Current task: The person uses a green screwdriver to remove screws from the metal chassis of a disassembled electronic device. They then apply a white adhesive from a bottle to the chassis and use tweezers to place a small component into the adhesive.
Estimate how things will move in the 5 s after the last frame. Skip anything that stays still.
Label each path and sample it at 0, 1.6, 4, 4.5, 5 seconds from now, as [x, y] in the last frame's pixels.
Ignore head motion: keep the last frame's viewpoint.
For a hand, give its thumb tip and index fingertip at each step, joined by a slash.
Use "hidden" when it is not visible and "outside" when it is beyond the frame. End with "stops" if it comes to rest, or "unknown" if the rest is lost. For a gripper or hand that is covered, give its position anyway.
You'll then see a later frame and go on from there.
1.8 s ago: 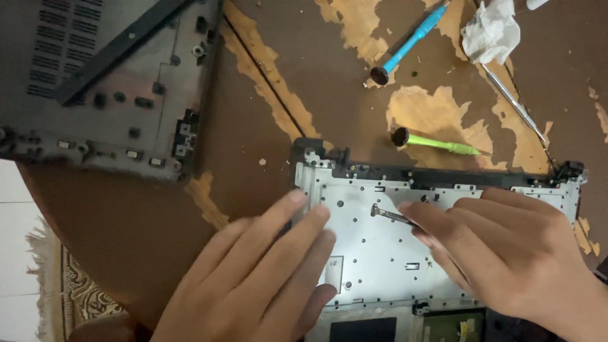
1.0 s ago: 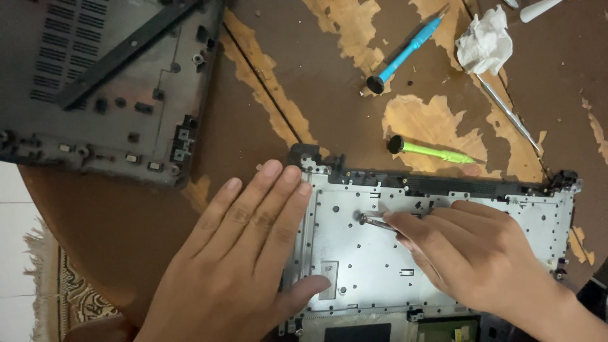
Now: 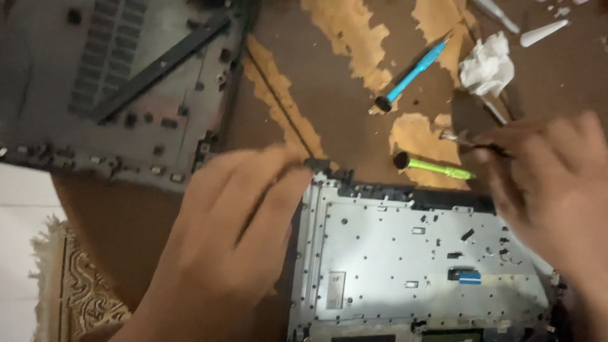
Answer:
thin black metal screwdriver: [475, 144] hidden [456, 142] stops
small black plastic hinge piece: hidden outside [518, 168] [513, 167] [487, 182]
left hand: [300, 190]/[302, 171] [125, 213]/[124, 226] [494, 194]/[487, 170] [479, 190]/[485, 166] [462, 187]/[483, 162]
right hand: [482, 150]/[490, 140] [394, 127]/[392, 115] unknown

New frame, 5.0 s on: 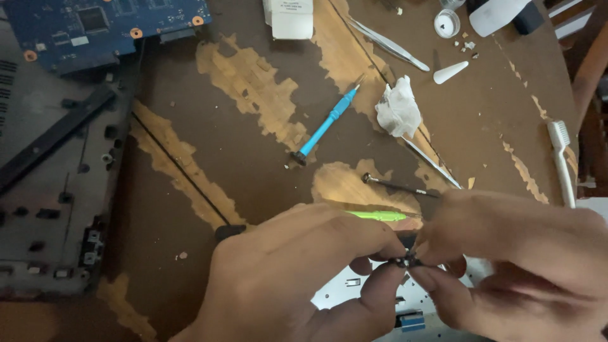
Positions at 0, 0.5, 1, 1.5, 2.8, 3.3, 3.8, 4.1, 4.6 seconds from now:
green screwdriver: [372, 216] [372, 216] [372, 216] [372, 216] [387, 184] [425, 172] [434, 202] [425, 203] [396, 249]
small black plastic hinge piece: [407, 260] [318, 174] hidden hidden [372, 57] stops
left hand: [390, 259]/[400, 241] [308, 180]/[313, 175] [428, 15]/[439, 30] [365, 10]/[408, 31] [274, 302]/[239, 293] [275, 304]/[240, 296] [329, 264]/[321, 231] [322, 252]/[313, 248] [302, 237]/[296, 235]
right hand: [415, 275]/[426, 258] [356, 189]/[356, 182] [506, 119]/[508, 123] [496, 141]/[503, 142] [392, 181]/[401, 169] [426, 164]/[443, 154] [451, 202]/[462, 173] [450, 201]/[458, 172] [411, 228]/[433, 210]

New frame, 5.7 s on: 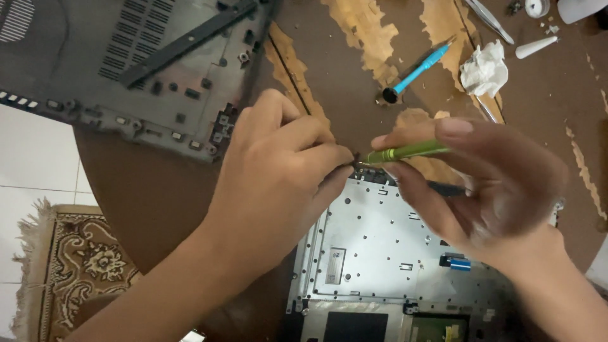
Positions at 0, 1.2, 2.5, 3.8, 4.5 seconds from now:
green screwdriver: [418, 150] [431, 155] [437, 144] [436, 165] [428, 170]
left hand: [351, 161]/[349, 157] [318, 164]/[327, 177] [316, 150]/[322, 183] [326, 154]/[334, 164] [320, 157]/[339, 165]
right hand: [398, 164]/[442, 124] [391, 145]/[439, 112] [395, 161]/[396, 152] [379, 168]/[402, 155] [384, 172]/[399, 146]

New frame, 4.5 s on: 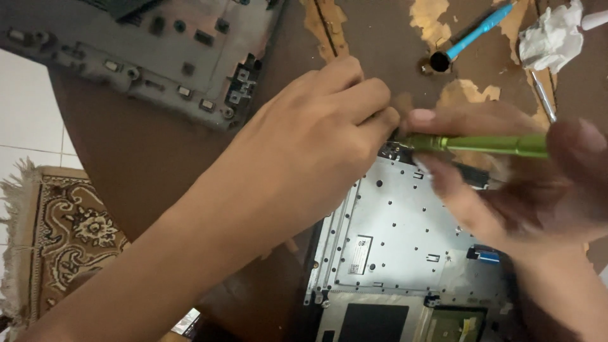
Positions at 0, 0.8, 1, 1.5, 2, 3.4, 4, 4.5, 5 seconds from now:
green screwdriver: [483, 144] [485, 145] [477, 136] [472, 158] [479, 135] [479, 154] [469, 176] [455, 176] [451, 176]
left hand: [352, 122]/[374, 133] [346, 122]/[371, 136] [349, 123]/[366, 138] [355, 121]/[369, 132] [348, 124]/[359, 147] [345, 135]/[366, 147] [360, 136]/[379, 142] [374, 155]/[388, 144] [365, 154]/[387, 135]
right hand: [425, 144]/[450, 113] [426, 128]/[529, 101] [420, 120]/[540, 100] [422, 154]/[488, 120] [416, 122]/[551, 95] [414, 145]/[543, 96] [419, 162]/[551, 166] [404, 169]/[529, 167] [406, 168]/[529, 170]

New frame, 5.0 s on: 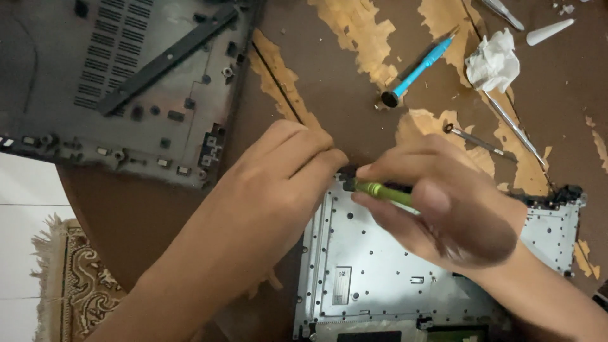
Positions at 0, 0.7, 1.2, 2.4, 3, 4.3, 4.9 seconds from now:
green screwdriver: [389, 194] [391, 202] [393, 203] [408, 170] [404, 180] [401, 176] [409, 156]
left hand: [323, 179]/[340, 160] [327, 179]/[342, 163] [332, 177]/[342, 167] [314, 164]/[337, 158] [290, 166]/[315, 186] [284, 166]/[313, 186] [289, 170]/[332, 152]
right hand: [364, 187]/[426, 188] [361, 198]/[393, 201] [374, 194]/[384, 181] [346, 165]/[367, 150] [359, 156]/[427, 128] [386, 179]/[434, 141] [383, 146]/[489, 93]

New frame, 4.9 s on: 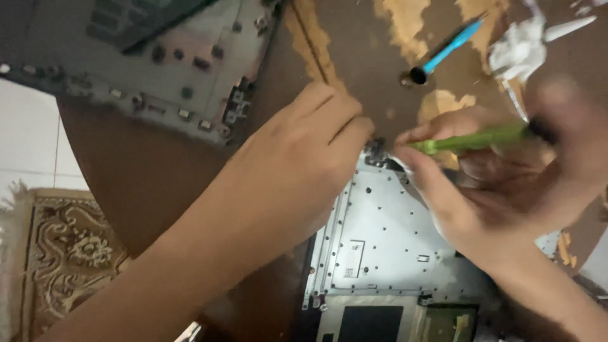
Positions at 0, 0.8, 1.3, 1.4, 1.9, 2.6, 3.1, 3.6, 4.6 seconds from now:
thin black metal screwdriver: [493, 124] [504, 122] [491, 132] [473, 143] [464, 153] [474, 154] [476, 157] [468, 157] [470, 166]
green screwdriver: [470, 141] [436, 130] stops
left hand: [317, 151]/[366, 135] [327, 141]/[377, 123] [341, 152]/[383, 130] [343, 152]/[373, 147] [328, 146]/[351, 177] [329, 144]/[353, 173] [340, 143]/[356, 166] [336, 138]/[351, 170] [333, 135]/[346, 173]
right hand: [418, 133]/[577, 79] [498, 143]/[493, 107] [482, 139]/[562, 101] [465, 144]/[547, 120] [459, 144]/[514, 143] [447, 160]/[456, 151] [438, 161]/[420, 151] [402, 115]/[409, 125] [423, 124]/[433, 145]

